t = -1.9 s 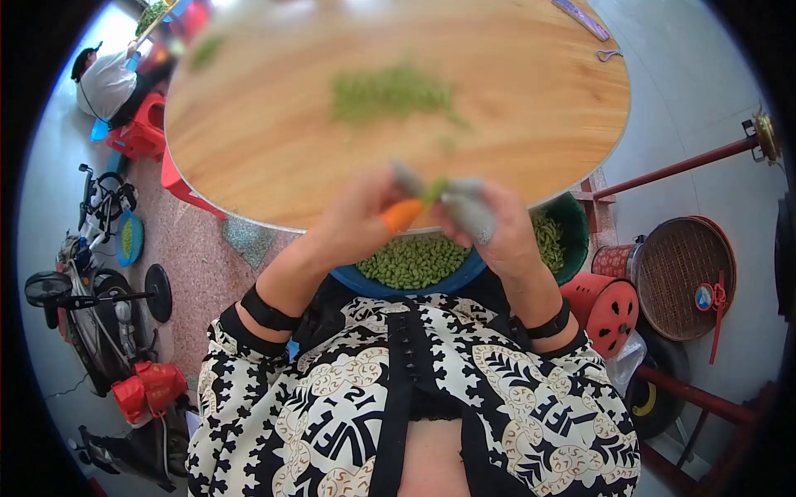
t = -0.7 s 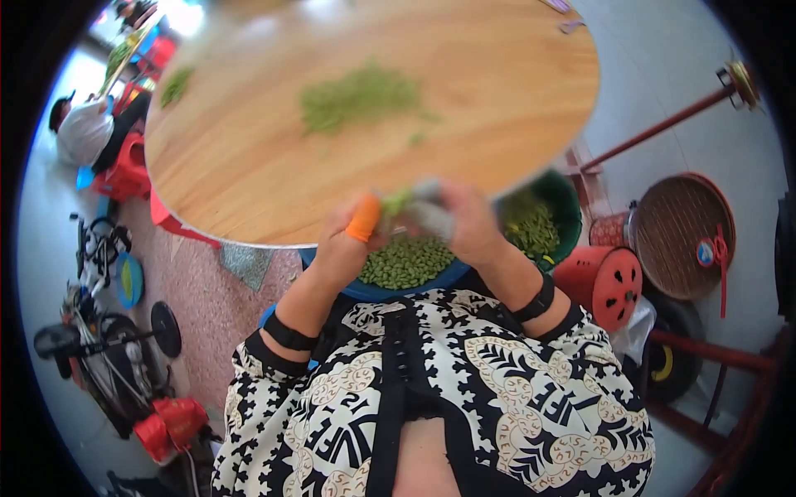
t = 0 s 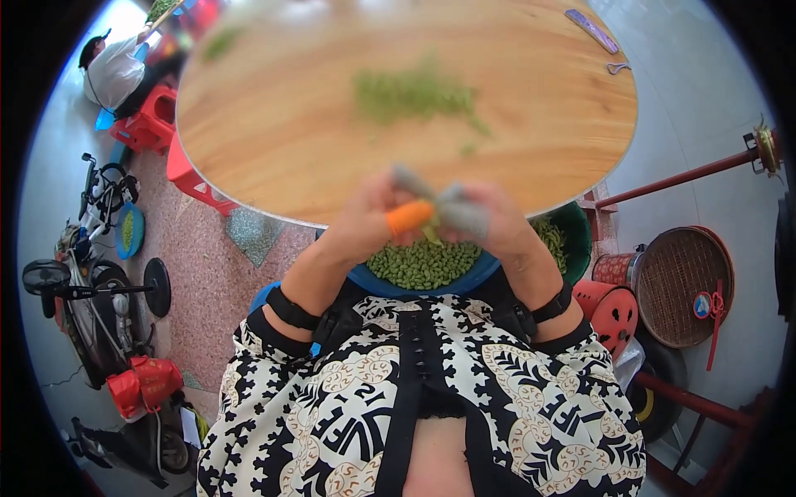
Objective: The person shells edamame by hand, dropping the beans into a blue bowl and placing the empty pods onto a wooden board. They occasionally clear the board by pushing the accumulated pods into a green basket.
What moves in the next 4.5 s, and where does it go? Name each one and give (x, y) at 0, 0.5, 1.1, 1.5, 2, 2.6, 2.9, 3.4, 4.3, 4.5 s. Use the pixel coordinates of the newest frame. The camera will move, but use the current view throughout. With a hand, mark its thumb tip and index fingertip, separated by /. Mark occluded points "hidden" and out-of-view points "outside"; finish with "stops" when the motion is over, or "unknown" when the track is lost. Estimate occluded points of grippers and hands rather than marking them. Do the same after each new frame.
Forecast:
green edamame pod: (430, 221) (420, 207) (420, 221) (435, 232) (443, 236) (442, 219) (436, 215) (438, 220) (440, 225) (438, 227)
left hand: (433, 208)/(427, 195) (422, 209)/(414, 197) (400, 222)/(412, 212) (408, 244)/(414, 233) (435, 256)/(426, 240) (435, 237)/(434, 235) (441, 229)/(439, 220) (428, 236)/(423, 227) (432, 242)/(424, 236) (429, 244)/(420, 238)
right hand: (445, 212)/(435, 212) (442, 215)/(436, 203) (437, 233)/(433, 220) (461, 236)/(455, 224) (457, 245)/(453, 234) (458, 232)/(448, 223) (450, 230)/(441, 213) (449, 233)/(442, 228) (450, 235)/(444, 237) (448, 235)/(442, 237)

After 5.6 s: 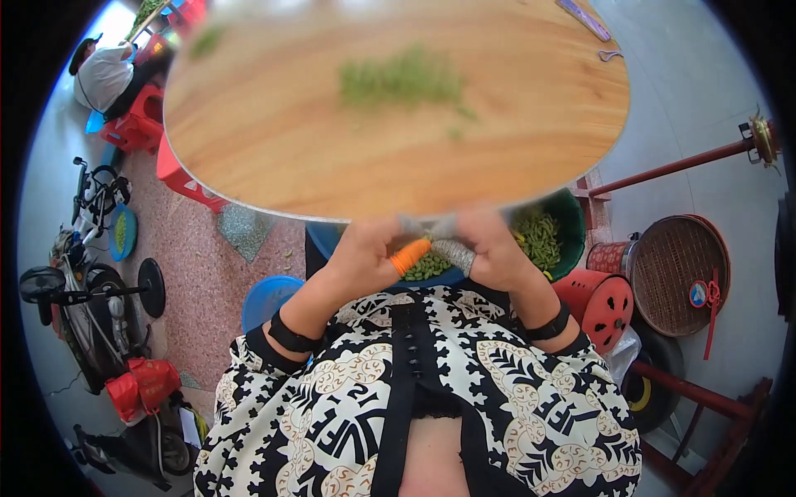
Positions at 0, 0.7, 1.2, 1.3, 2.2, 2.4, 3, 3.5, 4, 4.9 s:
green edamame pod: (428, 232) (419, 243) (416, 243) (416, 244) hidden hidden hidden hidden hidden hidden
green edamame pod: hidden hidden hidden hidden hidden hidden hidden (437, 180) (438, 197) (434, 200)
left hand: (424, 239)/(421, 235) (413, 251)/(412, 252) (405, 259)/(415, 251) (405, 261)/(415, 249) (400, 261)/(408, 247) (410, 266)/(411, 247) (447, 131)/(436, 121) (424, 200)/(427, 188) (430, 210)/(431, 191) (426, 216)/(422, 198)
right hand: (437, 248)/(435, 235) (438, 260)/(436, 252) (436, 265)/(435, 259) (435, 262)/(435, 257) (457, 253)/(456, 246) (557, 238)/(561, 233) (506, 206)/(501, 193) (448, 190)/(444, 168) (454, 199)/(440, 197) (446, 212)/(436, 203)

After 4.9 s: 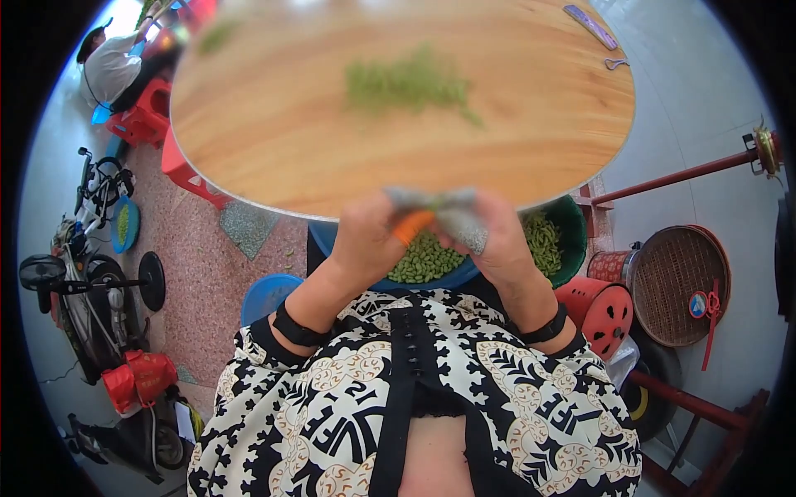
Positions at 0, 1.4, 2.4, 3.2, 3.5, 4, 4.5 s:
green edamame pod: hidden hidden (448, 172) (433, 185) (434, 196) (431, 208) hidden
left hand: (428, 218)/(424, 200) (422, 251)/(443, 241) (431, 170)/(431, 169) (427, 200)/(421, 191) (416, 217)/(411, 205) (418, 216)/(415, 214) (429, 276)/(432, 261)
right hand: (448, 215)/(438, 205) (546, 248)/(548, 236) (465, 190)/(453, 183) (437, 200)/(430, 195) (437, 211)/(431, 207) (438, 226)/(435, 217) (546, 249)/(550, 237)

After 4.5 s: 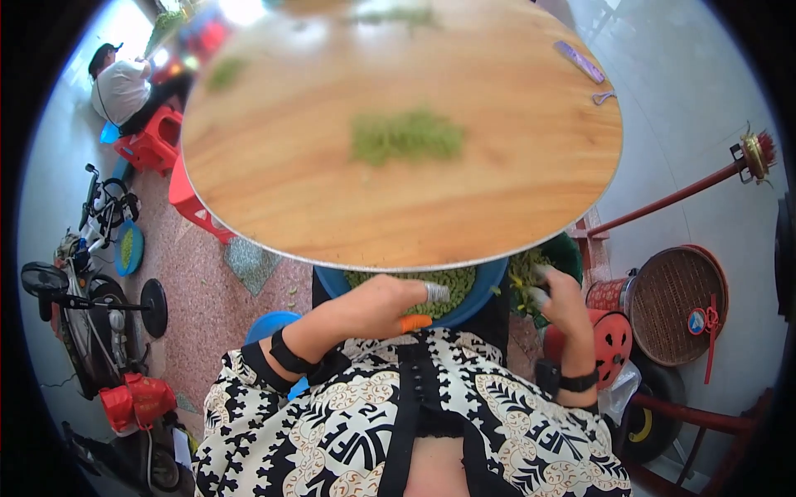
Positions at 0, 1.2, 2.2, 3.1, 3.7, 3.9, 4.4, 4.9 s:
pile of green edamame pods: (407, 137) (395, 149) (413, 174) stops
green edamame pod: hidden hidden hidden (401, 230) (400, 241) (400, 244) (406, 249) (409, 255)
left hand: (426, 317)/(429, 304) (405, 274)/(412, 266) (352, 181)/(343, 173) (393, 244)/(392, 225) (392, 256)/(390, 242) (391, 258)/(389, 244) (394, 260)/(391, 253) (396, 263)/(396, 261)
right hand: (535, 288)/(538, 276) (362, 110)/(360, 108) (453, 259)/(445, 247) (412, 242)/(403, 238) (404, 249)/(399, 248) (403, 251)/(399, 248) (413, 253)/(407, 254) (415, 264)/(408, 258)

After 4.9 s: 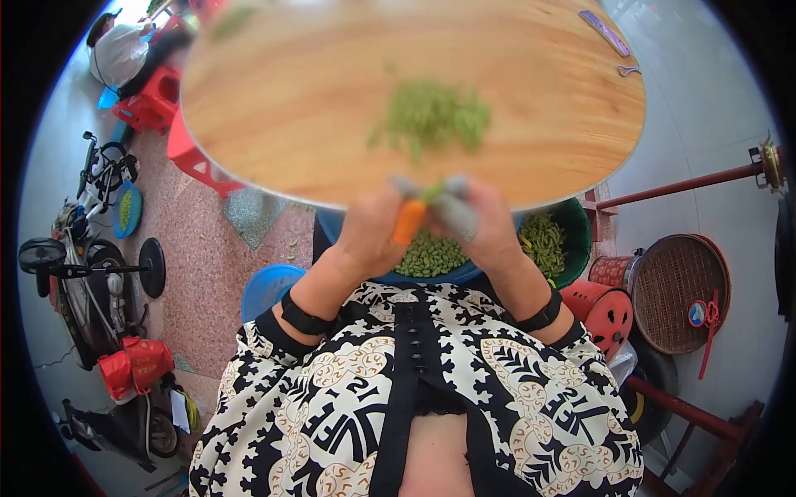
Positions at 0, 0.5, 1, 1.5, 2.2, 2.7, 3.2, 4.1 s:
green edamame pod: (432, 194) (431, 192) (432, 206) (426, 220) hidden hidden hidden hidden
left hand: (416, 202)/(416, 200) (415, 199)/(414, 214) (423, 204)/(423, 209) (423, 212)/(421, 214) (415, 241)/(425, 231) (414, 245)/(425, 236) (414, 244)/(410, 239) (361, 126)/(353, 122)
right hand: (438, 204)/(430, 197) (435, 208)/(428, 195) (440, 221)/(431, 216) (437, 232)/(432, 228) (438, 248)/(436, 240) (449, 255)/(445, 248) (570, 250)/(571, 245) (500, 203)/(495, 189)

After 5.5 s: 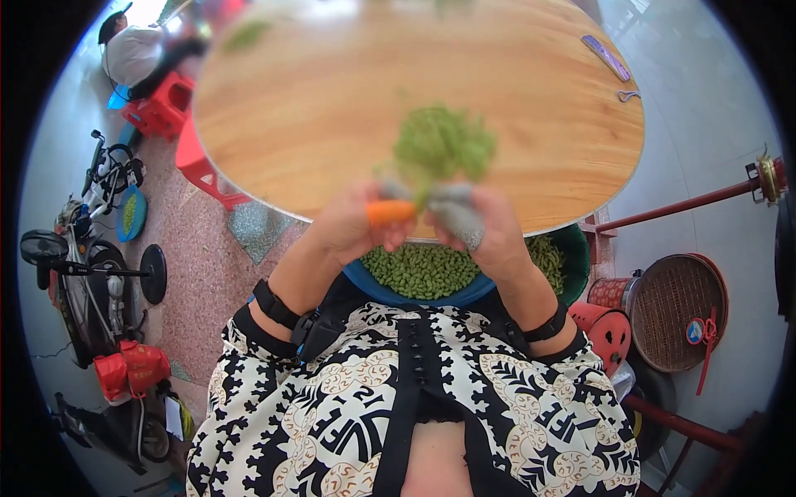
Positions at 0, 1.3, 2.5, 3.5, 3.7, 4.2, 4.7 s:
green edamame pod: (422, 201) (433, 216) (431, 240) hidden hidden hidden hidden
green edamame pod: hidden (379, 172) (379, 172) (386, 172) (387, 172) (422, 196) (464, 228)
left hand: (407, 204)/(412, 205) (420, 231)/(418, 218) (416, 249)/(423, 242) (384, 172)/(376, 166) (376, 176)/(374, 167) (382, 171)/(379, 159) (457, 229)/(454, 223)
right hand: (441, 213)/(432, 201) (436, 232)/(430, 221) (444, 256)/(441, 244) (498, 236)/(490, 229) (567, 247)/(565, 237) (543, 236)/(543, 219) (484, 255)/(484, 215)

